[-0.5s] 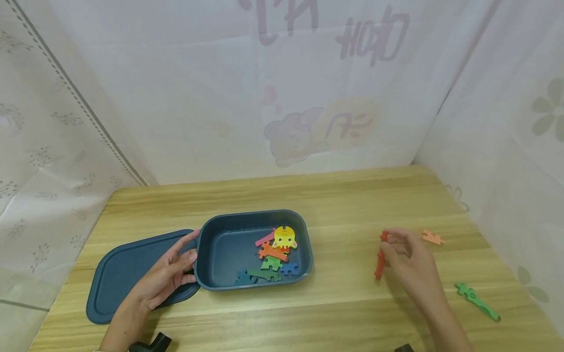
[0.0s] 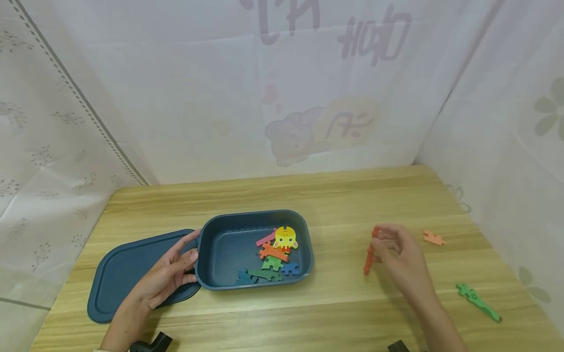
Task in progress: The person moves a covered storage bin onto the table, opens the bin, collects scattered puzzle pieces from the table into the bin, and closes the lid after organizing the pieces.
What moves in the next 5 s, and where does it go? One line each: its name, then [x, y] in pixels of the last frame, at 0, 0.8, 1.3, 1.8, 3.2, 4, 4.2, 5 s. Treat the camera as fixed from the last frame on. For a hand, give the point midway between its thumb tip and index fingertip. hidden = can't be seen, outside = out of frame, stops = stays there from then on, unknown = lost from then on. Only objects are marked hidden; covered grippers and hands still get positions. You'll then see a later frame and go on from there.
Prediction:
long red puzzle piece: [371, 251] [353, 244] [348, 241] [339, 235] [308, 240] [280, 240] [275, 243] [277, 267]
right hand: [385, 233] [366, 227] [362, 223] [351, 219] [315, 224] [289, 240] [286, 243] [292, 246]

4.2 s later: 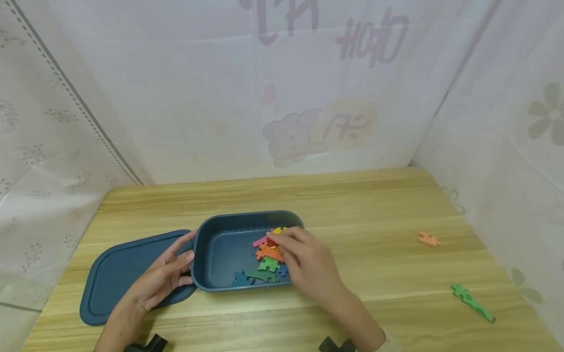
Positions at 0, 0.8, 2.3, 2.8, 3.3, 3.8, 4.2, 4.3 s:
long red puzzle piece: [272, 243] [274, 268] stops
right hand: [283, 244] [289, 247] [331, 256] [349, 260] [360, 264] [376, 265] [386, 268] [388, 269]

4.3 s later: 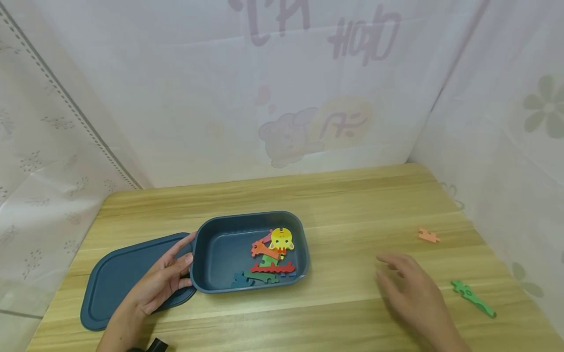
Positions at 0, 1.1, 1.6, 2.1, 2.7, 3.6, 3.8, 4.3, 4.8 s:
long green puzzle piece: [473, 298] [473, 298] [473, 298] [472, 299] [470, 301] [470, 298] [467, 295] [457, 283] [435, 266]
right hand: [387, 267] [419, 284] [424, 284] [439, 287] [469, 297] [477, 301] [480, 298] [467, 283] [444, 264]

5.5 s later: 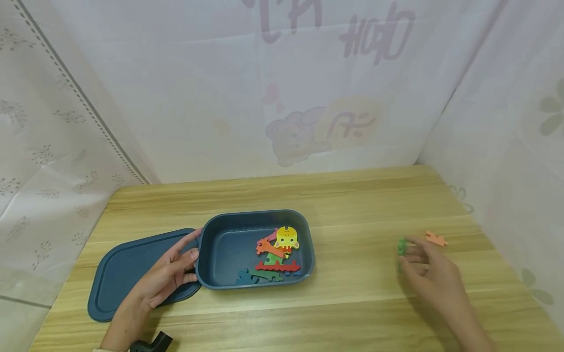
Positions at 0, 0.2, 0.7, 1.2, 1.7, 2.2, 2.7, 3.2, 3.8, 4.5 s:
long green puzzle piece: [403, 251] [394, 251] [384, 243] [374, 240] [363, 240] [350, 239] [334, 236] [323, 234] [307, 231] [290, 229]
right hand: [414, 251] [404, 250] [393, 243] [383, 238] [372, 235] [359, 232] [344, 229] [331, 228] [318, 225] [301, 229]

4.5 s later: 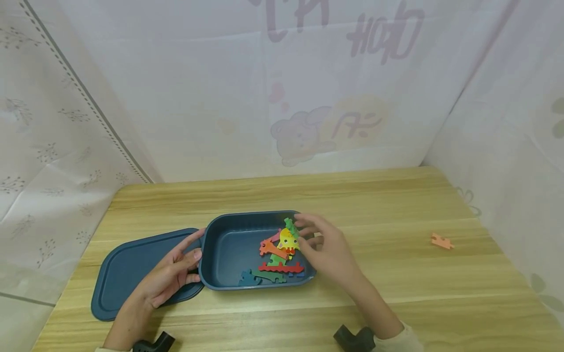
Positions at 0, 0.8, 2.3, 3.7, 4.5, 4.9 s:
long green puzzle piece: [293, 230] [287, 253] stops
right hand: [305, 231] [301, 237] [357, 228] [414, 226] [433, 234] [442, 239]

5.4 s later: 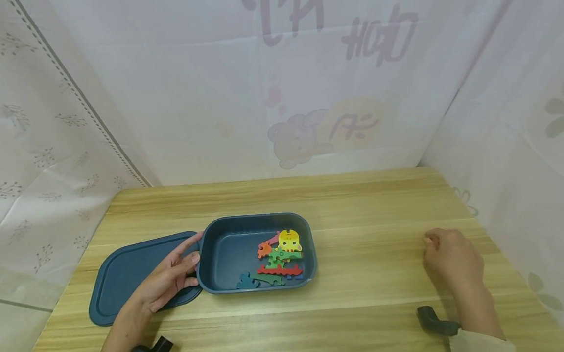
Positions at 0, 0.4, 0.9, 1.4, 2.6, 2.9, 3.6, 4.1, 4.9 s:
small light orange puzzle piece: [428, 241] [420, 234] [413, 231] [401, 230] [360, 228] [352, 227] [331, 226] [317, 230] [291, 237]
right hand: [441, 239] [431, 233] [414, 228] [403, 228] [366, 228] [359, 227] [341, 226] [326, 230] [301, 240]

